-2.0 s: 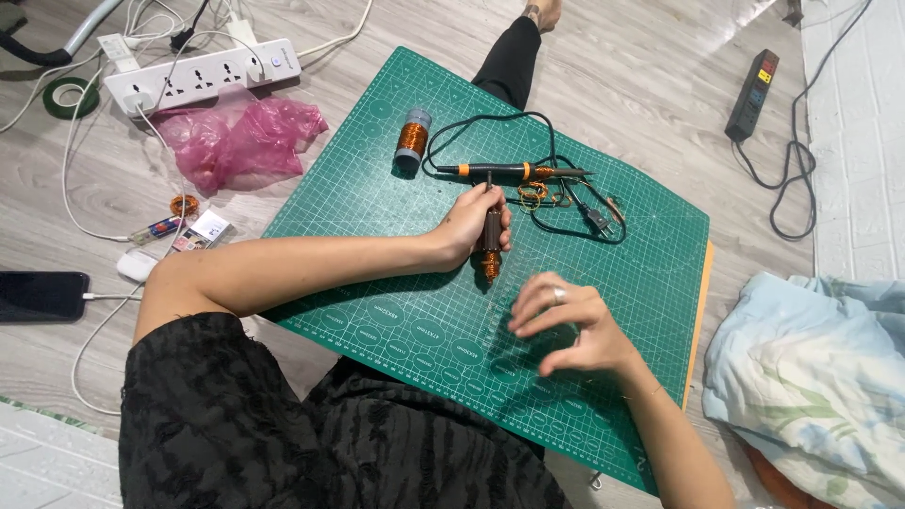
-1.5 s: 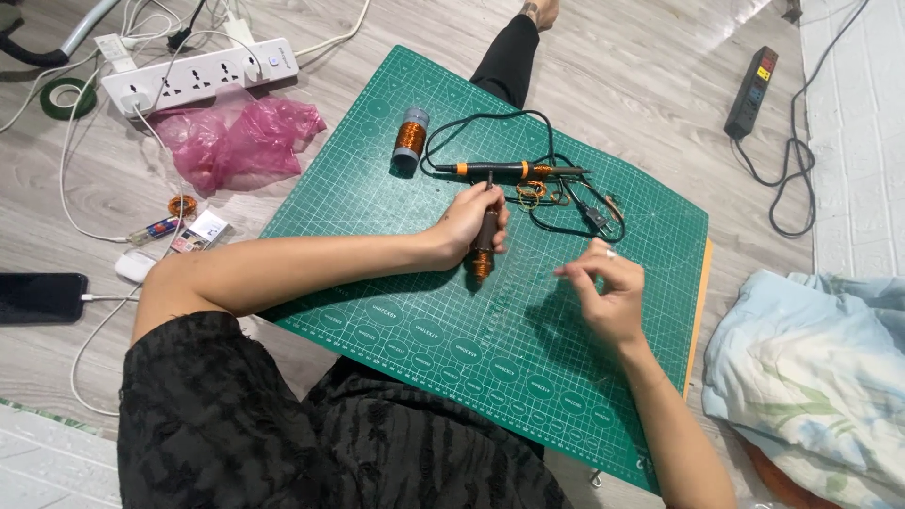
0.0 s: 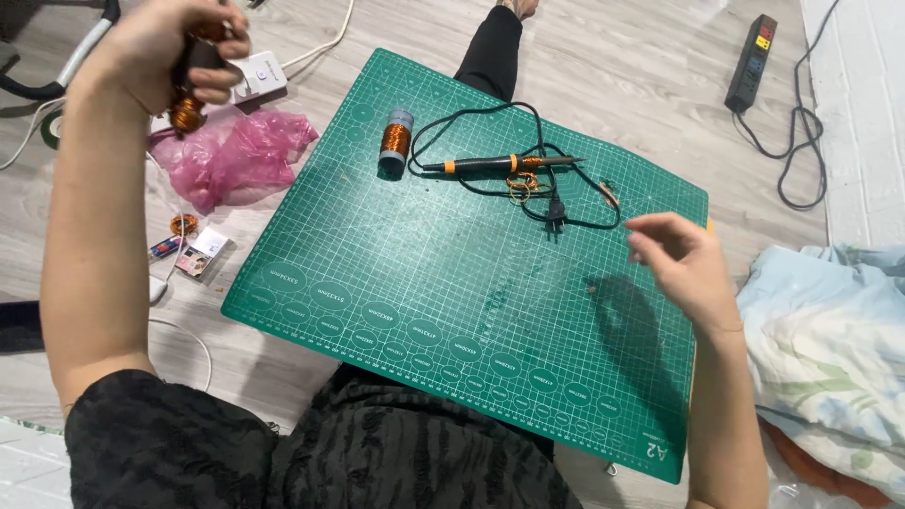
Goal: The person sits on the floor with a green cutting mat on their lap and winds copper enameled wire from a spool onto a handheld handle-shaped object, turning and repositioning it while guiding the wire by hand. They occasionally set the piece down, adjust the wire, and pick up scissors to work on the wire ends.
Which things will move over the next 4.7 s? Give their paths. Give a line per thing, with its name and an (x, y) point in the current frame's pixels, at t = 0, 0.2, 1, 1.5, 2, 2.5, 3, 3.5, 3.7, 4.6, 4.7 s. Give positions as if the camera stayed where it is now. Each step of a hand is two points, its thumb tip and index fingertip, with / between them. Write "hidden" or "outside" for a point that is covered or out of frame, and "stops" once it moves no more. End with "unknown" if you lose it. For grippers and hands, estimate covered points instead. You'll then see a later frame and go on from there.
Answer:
brown-handled tool wound with copper wire: (195, 68) (252, 124) (380, 173) (288, 128) (238, 71) (397, 208) (469, 238) (486, 239) (487, 255) (500, 283) (500, 281)
left hand: (229, 10)/(238, 29) (304, 98)/(294, 110) (428, 147)/(430, 168) (337, 92)/(335, 115) (267, 21)/(264, 37) (440, 180)/(427, 194) (499, 203)/(497, 214) (501, 235)/(503, 224) (510, 251)/(506, 239) (510, 294)/(533, 281) (519, 299)/(537, 282)
right hand: (630, 245)/(626, 228) (597, 317)/(613, 237) (591, 250)/(603, 255) (763, 338)/(756, 294) (846, 283)/(826, 258) (665, 356)/(666, 322) (666, 265)/(609, 197) (515, 252)/(516, 244) (514, 263)/(513, 256) (543, 249)/(546, 254) (546, 246)/(550, 253)

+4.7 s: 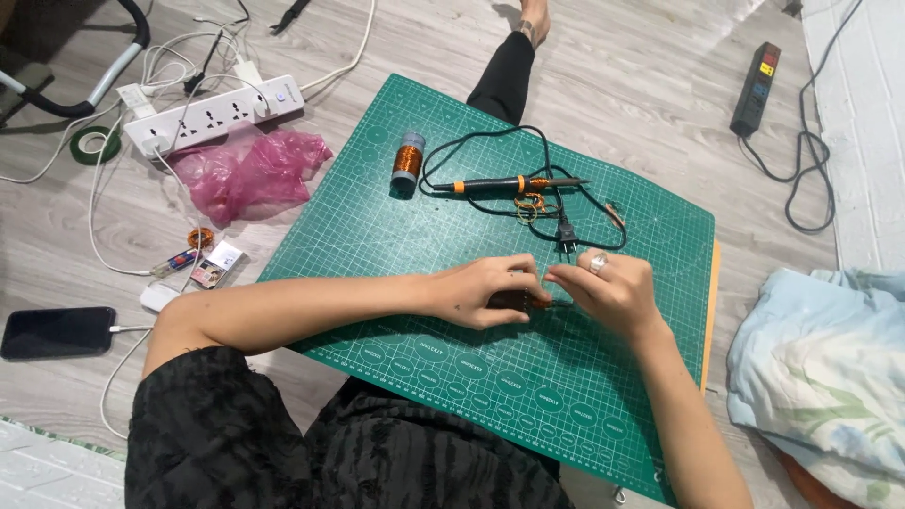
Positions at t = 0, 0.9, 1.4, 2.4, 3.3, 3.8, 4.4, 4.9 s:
brown-handled tool wound with copper wire: (509, 298) (506, 278) (508, 293) (506, 282) (498, 248) (505, 290) (501, 265) (505, 294)
left hand: (528, 316)/(545, 299) (528, 293)/(541, 270) (524, 310)/(540, 277) (525, 299)/(538, 265) (523, 254)/(520, 235) (521, 309)/(532, 288) (524, 275)/(527, 256) (521, 311)/(529, 291)
right hand: (555, 264)/(558, 272) (550, 272)/(543, 274) (553, 267)/(553, 276) (554, 268)/(549, 260) (554, 258)/(541, 259) (548, 262)/(542, 262) (559, 261)/(564, 265) (548, 266)/(539, 269)

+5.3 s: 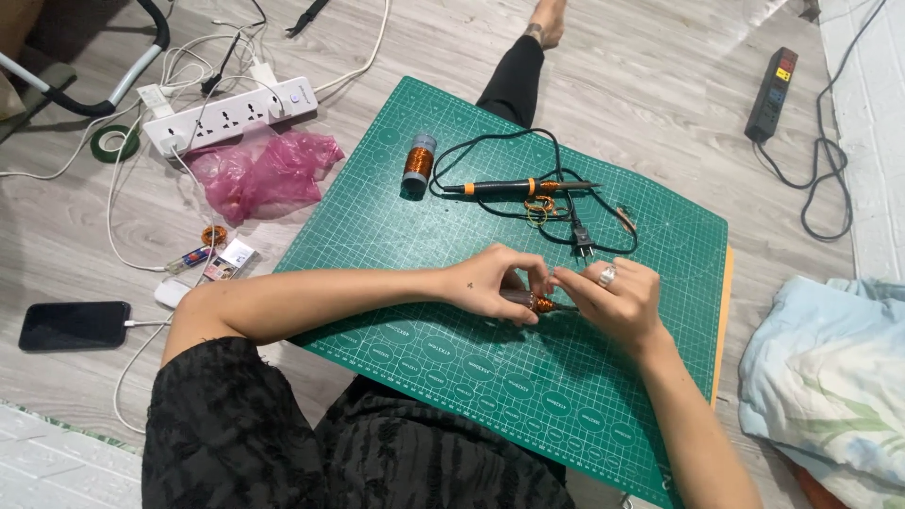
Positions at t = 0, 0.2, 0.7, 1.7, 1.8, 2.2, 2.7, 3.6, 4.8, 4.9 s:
brown-handled tool wound with copper wire: (516, 296) (514, 280) (517, 290) (513, 262) (510, 250) (518, 292) (517, 277) (519, 293) (515, 264) (517, 285)
left hand: (533, 314)/(546, 285) (537, 296)/(540, 276) (533, 308)/(543, 287) (540, 272)/(540, 254) (536, 254)/(534, 238) (535, 306)/(545, 288) (540, 289)/(548, 270) (532, 316)/(555, 265) (537, 279)/(543, 257) (535, 303)/(546, 285)

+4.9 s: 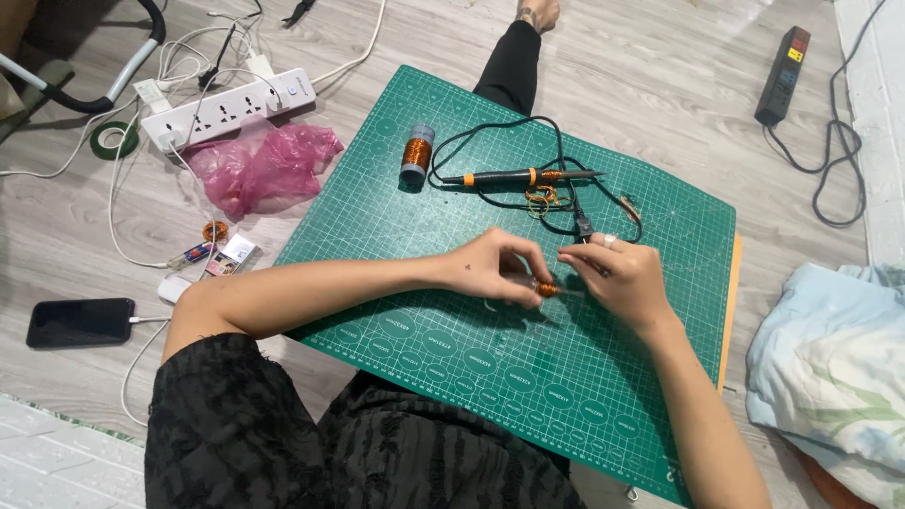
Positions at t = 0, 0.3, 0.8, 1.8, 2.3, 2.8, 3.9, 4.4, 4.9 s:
brown-handled tool wound with copper wire: (518, 280) (520, 286) (513, 251) (509, 250) (509, 249) (515, 270) (505, 245) (508, 246) (520, 288)
left hand: (536, 298)/(547, 279) (535, 309)/(551, 264) (540, 255)/(545, 239) (542, 248)/(546, 231) (537, 252)/(548, 231) (539, 284)/(556, 268) (533, 247)/(537, 228) (536, 248)/(540, 230) (537, 308)/(553, 271)
right hand: (566, 253)/(563, 254) (574, 252)/(565, 257) (560, 260)/(561, 265) (549, 283)/(540, 285) (545, 285)/(528, 283) (569, 259)/(555, 256) (568, 258)/(574, 265) (572, 259)/(558, 259) (563, 261)/(566, 262)

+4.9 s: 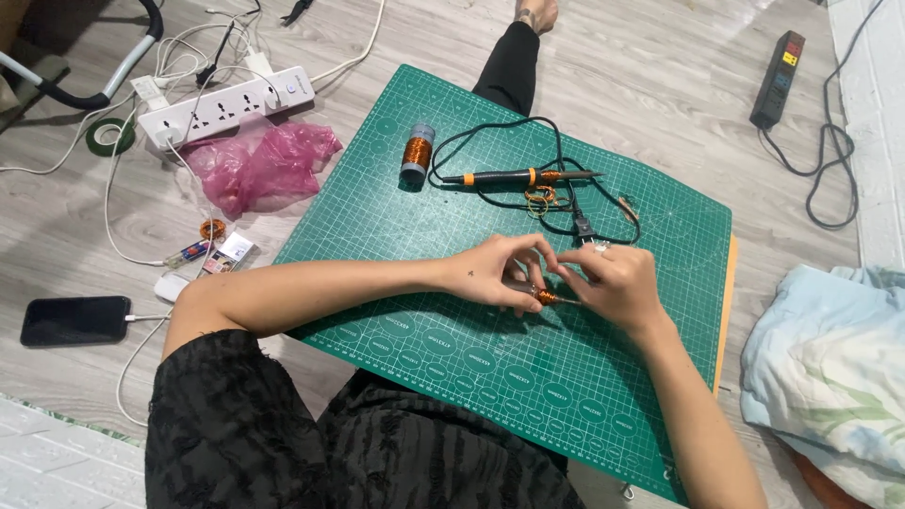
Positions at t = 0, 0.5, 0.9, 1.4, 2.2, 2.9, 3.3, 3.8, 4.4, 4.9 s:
brown-handled tool wound with copper wire: (518, 287) (517, 288) (516, 274) (508, 251) (508, 253) (516, 287) (517, 285) (517, 284) (514, 267) (509, 247)
left hand: (534, 306)/(551, 270) (535, 307)/(552, 276) (541, 286)/(547, 265) (536, 256)/(536, 239) (536, 255)/(538, 237) (537, 299)/(548, 284) (537, 302)/(549, 265) (537, 299)/(551, 275) (540, 275)/(544, 259) (533, 252)/(538, 235)
right hand: (561, 260)/(563, 261) (560, 258)/(569, 260) (569, 246)/(572, 249) (564, 263)/(551, 260) (574, 266)/(550, 262) (553, 278)/(551, 274) (551, 267)/(576, 272) (555, 266)/(580, 272) (561, 261)/(576, 270) (560, 255)/(555, 260)

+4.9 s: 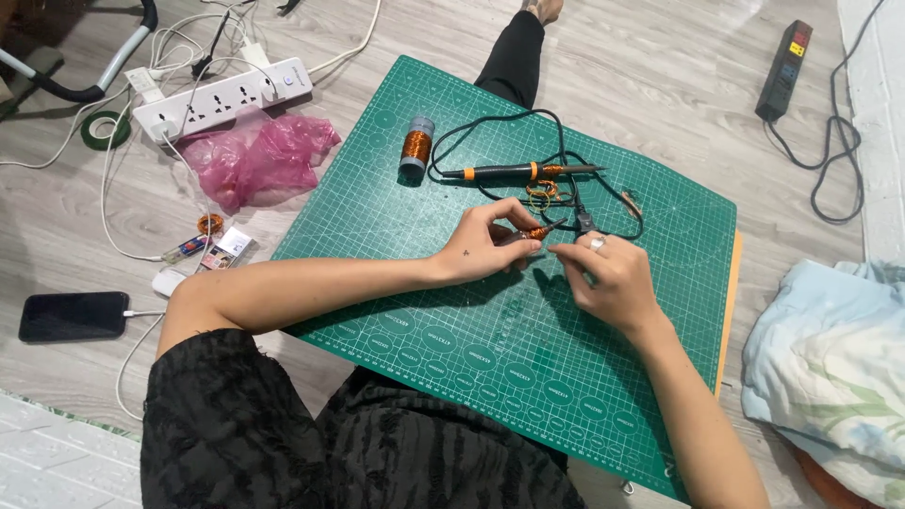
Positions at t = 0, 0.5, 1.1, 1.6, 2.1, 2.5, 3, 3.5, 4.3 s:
brown-handled tool wound with copper wire: (509, 239) (511, 250) (512, 252) (513, 258) (514, 262) (510, 248) (499, 257) stops
left hand: (534, 244)/(539, 227) (539, 255)/(543, 237) (540, 257)/(548, 238) (540, 263)/(550, 245) (538, 270)/(545, 250) (536, 247)/(542, 235) (529, 230)/(544, 235) (531, 237)/(537, 246) (531, 226)/(544, 236)
right hand: (562, 248)/(556, 253) (565, 261)/(553, 263) (561, 268)/(545, 266) (561, 264)/(556, 265) (560, 261)/(555, 256) (556, 253)/(555, 256) (550, 258)/(545, 255) (550, 263)/(547, 247) (555, 257)/(549, 253)

